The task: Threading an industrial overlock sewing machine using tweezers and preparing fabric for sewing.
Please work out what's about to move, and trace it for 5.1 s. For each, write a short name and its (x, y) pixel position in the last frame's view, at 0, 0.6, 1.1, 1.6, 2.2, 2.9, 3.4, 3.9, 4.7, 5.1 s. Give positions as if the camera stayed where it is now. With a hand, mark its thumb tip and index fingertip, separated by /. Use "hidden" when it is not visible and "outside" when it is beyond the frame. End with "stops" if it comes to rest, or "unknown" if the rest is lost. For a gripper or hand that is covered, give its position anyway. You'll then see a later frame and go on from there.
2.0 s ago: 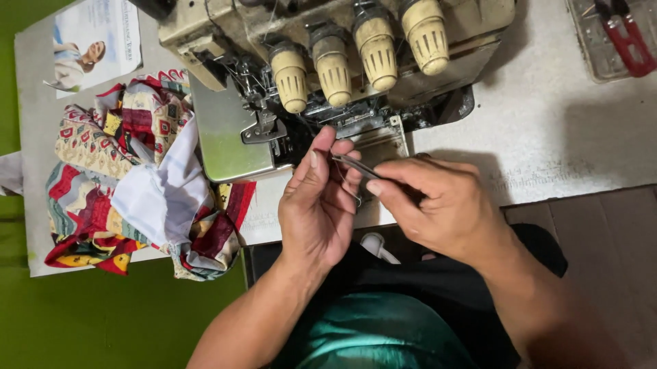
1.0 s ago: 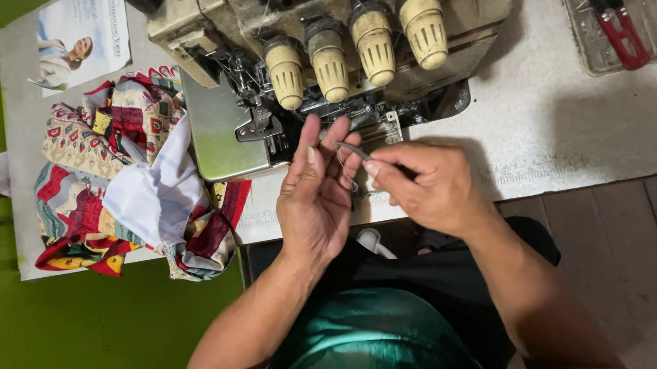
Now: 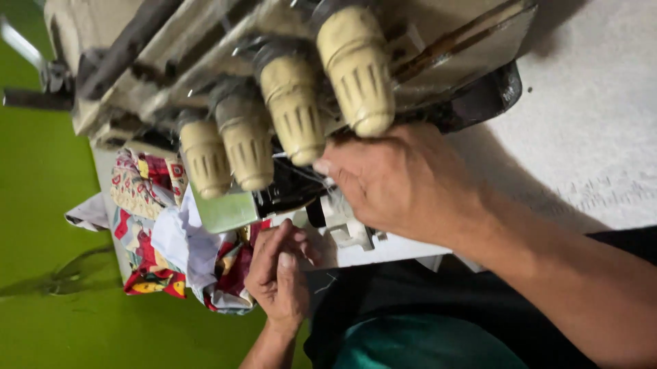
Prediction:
left hand: (288, 256)/(287, 225) (296, 251)/(300, 224) (299, 250)/(303, 224) (300, 251)/(304, 226) stops
right hand: (334, 171)/(333, 174) (349, 175)/(368, 188) (334, 172)/(368, 191) (321, 161)/(355, 172) (320, 157)/(353, 173) (318, 167)/(351, 175) (314, 168)/(338, 168) (313, 167)/(333, 166) (332, 174)/(341, 162) (328, 162)/(357, 179)

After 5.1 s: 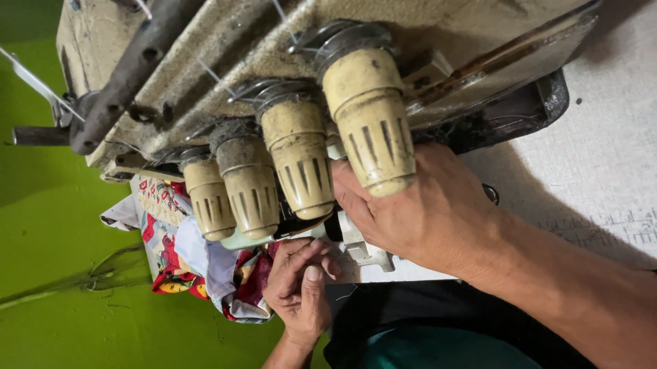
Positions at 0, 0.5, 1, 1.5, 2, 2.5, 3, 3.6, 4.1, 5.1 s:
metal tweezers: hidden hidden hidden hidden hidden hidden hidden (458, 195) (296, 187) (551, 297)
left hand: (314, 269)/(318, 245) (315, 269)/(319, 246) (314, 269)/(320, 246) (315, 269)/(319, 246) (316, 269)/(321, 248) (314, 269)/(321, 248) (314, 270)/(322, 250) (314, 270)/(322, 251) (311, 271)/(321, 251) (311, 277)/(322, 259)
right hand: (339, 181)/(370, 199) (344, 184)/(362, 190) (343, 184)/(363, 190) (339, 184)/(367, 199) (336, 193)/(359, 189) (327, 193)/(345, 189) (324, 185)/(360, 217) (465, 221)/(460, 198) (312, 177)/(289, 167) (625, 192)/(598, 187)

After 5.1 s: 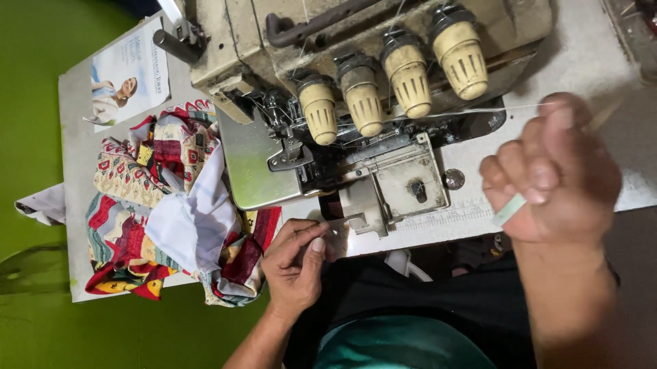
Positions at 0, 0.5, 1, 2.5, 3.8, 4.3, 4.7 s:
metal tweezers: (526, 195) (579, 215) outside hidden hidden hidden hidden
colorful patterned garment with white pocket: (174, 207) (174, 207) (174, 207) (174, 207) (109, 261) (63, 311) (48, 318)
hinged beige looper cover: (395, 187) (395, 187) (395, 187) (373, 166) (367, 147) stops
white sewing thread: (472, 111) (474, 130) hidden hidden hidden hidden hidden
left hand: (319, 239)/(327, 227) (319, 242)/(326, 228) (337, 237)/(343, 216) (382, 237)/(383, 218) (136, 194)/(145, 192) (119, 239)/(125, 239) (89, 255)/(110, 263)
right hand: (560, 130)/(553, 118) (583, 134)/(593, 170) outside outside (178, 271)/(191, 231) (121, 281)/(136, 253) (97, 262)/(131, 237)

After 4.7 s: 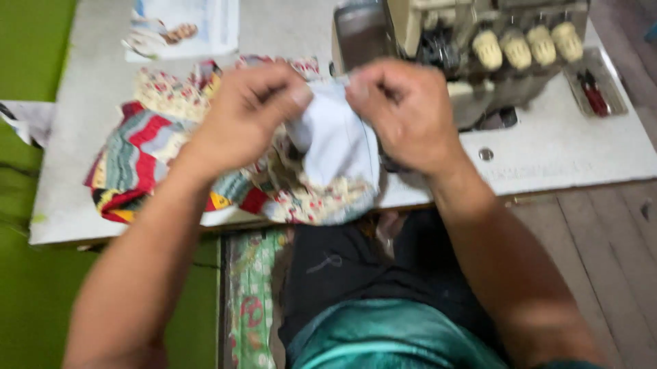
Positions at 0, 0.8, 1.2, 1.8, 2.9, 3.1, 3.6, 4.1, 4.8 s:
colorful patterned garment with white pocket: (236, 154) (277, 130) (270, 137) (287, 128) (267, 128) (272, 130) (278, 131) (281, 127) (286, 131)
left hand: (313, 98)/(311, 117) (411, 110)/(411, 121) (366, 94)/(365, 103) (400, 105)/(393, 118) (398, 137)/(419, 108) (405, 133)/(421, 107) (417, 126)/(417, 105) stops
right hand: (344, 95)/(344, 96) (449, 121)/(442, 108) (496, 160)/(491, 165) (436, 197)/(449, 159) (420, 174)/(410, 177) (421, 175)/(410, 177) (423, 171)/(411, 169) (419, 189)/(415, 184) (417, 186)/(412, 181)

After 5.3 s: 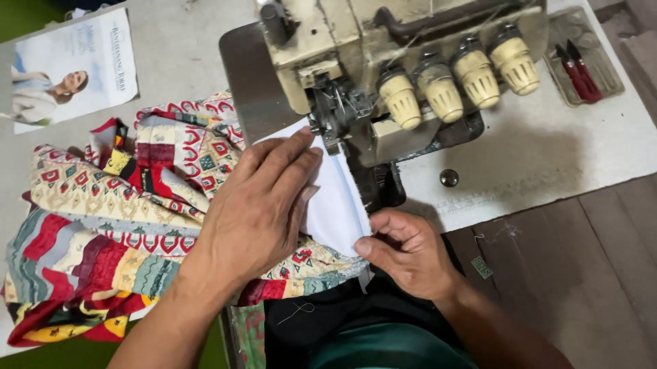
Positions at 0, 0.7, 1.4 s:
colorful patterned garment with white pocket: (174, 213) (164, 217) (165, 222)
left hand: (314, 186)/(318, 150) (295, 119)/(296, 97) (272, 95)/(276, 96)
right hand: (359, 247)/(357, 235) (349, 217)/(348, 217) (366, 211)/(363, 213)

